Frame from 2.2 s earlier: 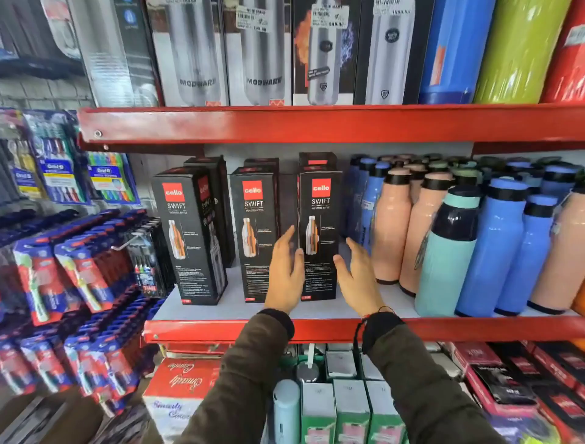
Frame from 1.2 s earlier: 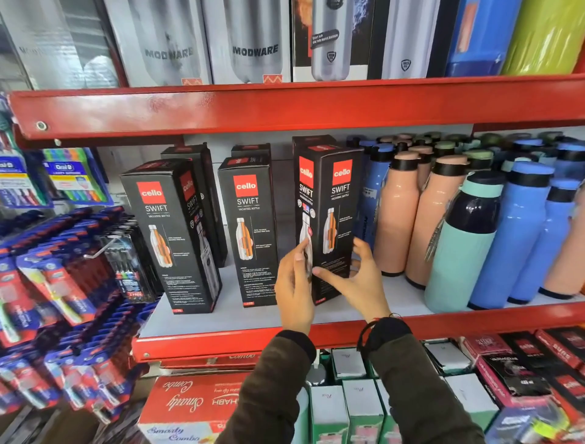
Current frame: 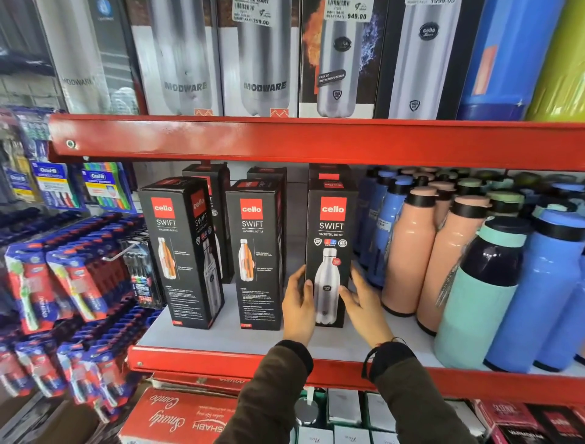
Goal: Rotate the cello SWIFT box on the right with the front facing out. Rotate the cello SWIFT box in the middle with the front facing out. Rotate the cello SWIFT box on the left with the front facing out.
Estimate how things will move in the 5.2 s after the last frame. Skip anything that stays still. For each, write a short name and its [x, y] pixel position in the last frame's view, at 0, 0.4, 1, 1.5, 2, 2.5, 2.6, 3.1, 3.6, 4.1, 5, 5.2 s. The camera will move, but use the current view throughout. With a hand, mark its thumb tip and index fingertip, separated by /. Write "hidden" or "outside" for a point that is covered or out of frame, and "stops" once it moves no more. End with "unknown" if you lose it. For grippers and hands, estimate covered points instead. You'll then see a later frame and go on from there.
black cello SWIFT box: [182, 253] [182, 253] [182, 253] [182, 253] [182, 253] [182, 253] [182, 253] [182, 253] [182, 253] [182, 253] [181, 240] [178, 243]
left hand: [308, 282]/[308, 267] [309, 282]/[306, 268] [282, 294]/[283, 279] [233, 282]/[235, 270] [220, 277]/[239, 269] [229, 274]/[236, 270] [230, 276]/[234, 271] [236, 279]/[236, 270] [232, 282]/[235, 272] [170, 282]/[174, 267] [140, 267]/[163, 263] [149, 266]/[161, 255]
right hand: [338, 287]/[344, 256] [339, 289]/[345, 260] [330, 299]/[332, 286] [270, 293]/[279, 271] [238, 285]/[277, 263] [252, 292]/[283, 254] [258, 291]/[278, 255] [269, 289]/[277, 256] [271, 293]/[278, 272] [226, 290]/[230, 273] [154, 283]/[193, 263] [160, 290]/[189, 265]

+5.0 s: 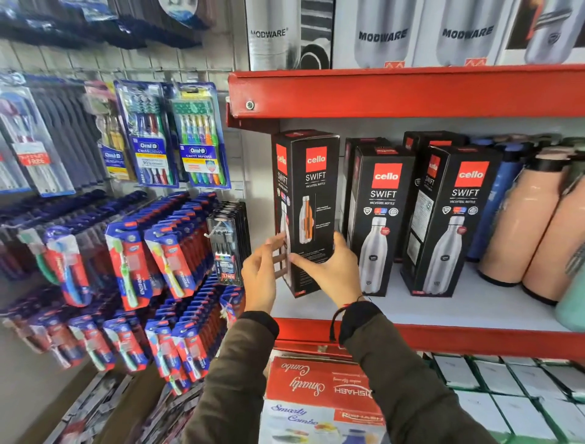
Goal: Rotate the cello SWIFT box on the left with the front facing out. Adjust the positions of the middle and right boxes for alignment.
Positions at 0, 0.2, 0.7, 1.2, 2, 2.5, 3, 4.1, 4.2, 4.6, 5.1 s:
black cello SWIFT box: [378, 221] [378, 221] [378, 221] [378, 221] [378, 221] [378, 221] [378, 221] [384, 234] [386, 236] stops
black cello SWIFT box: [306, 212] [300, 215] [292, 220] [298, 220] [298, 234] [295, 235] stops
left hand: [268, 240]/[285, 236] [273, 239]/[278, 229] [277, 248]/[280, 243] [279, 247]/[279, 240] [277, 271]/[277, 266] [274, 281]/[276, 285] [354, 290]/[350, 274] [357, 267]/[356, 262] [358, 270]/[356, 266] [361, 278]/[356, 271] [405, 297]/[413, 288]
right hand: [290, 255]/[315, 235] [291, 262]/[314, 237] [308, 260]/[319, 229] [315, 256]/[318, 231] [317, 278]/[321, 258] [321, 287]/[321, 274] [390, 282]/[392, 265] [398, 278]/[397, 261] [400, 280]/[400, 265] [406, 289]/[401, 275] [457, 287]/[451, 273]

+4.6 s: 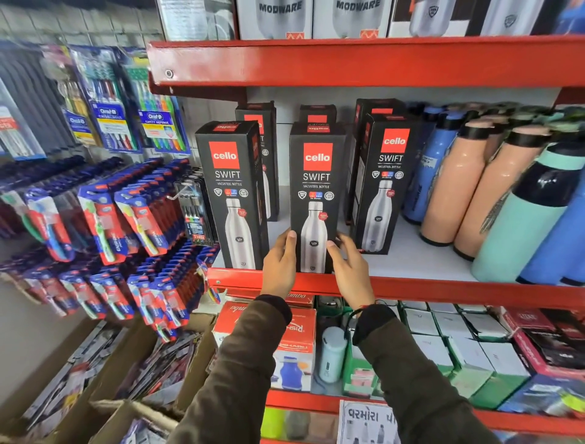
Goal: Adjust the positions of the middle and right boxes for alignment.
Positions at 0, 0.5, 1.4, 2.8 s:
black cello SWIFT box: [383, 183] [383, 183] [381, 188] [393, 205]
left hand: [292, 233]/[294, 229] [319, 247]/[327, 239] [363, 214]/[356, 209] [368, 239]/[362, 232]
right hand: [329, 242]/[330, 231] [373, 241]/[373, 230] [392, 219]/[396, 210] [406, 245]/[404, 233]

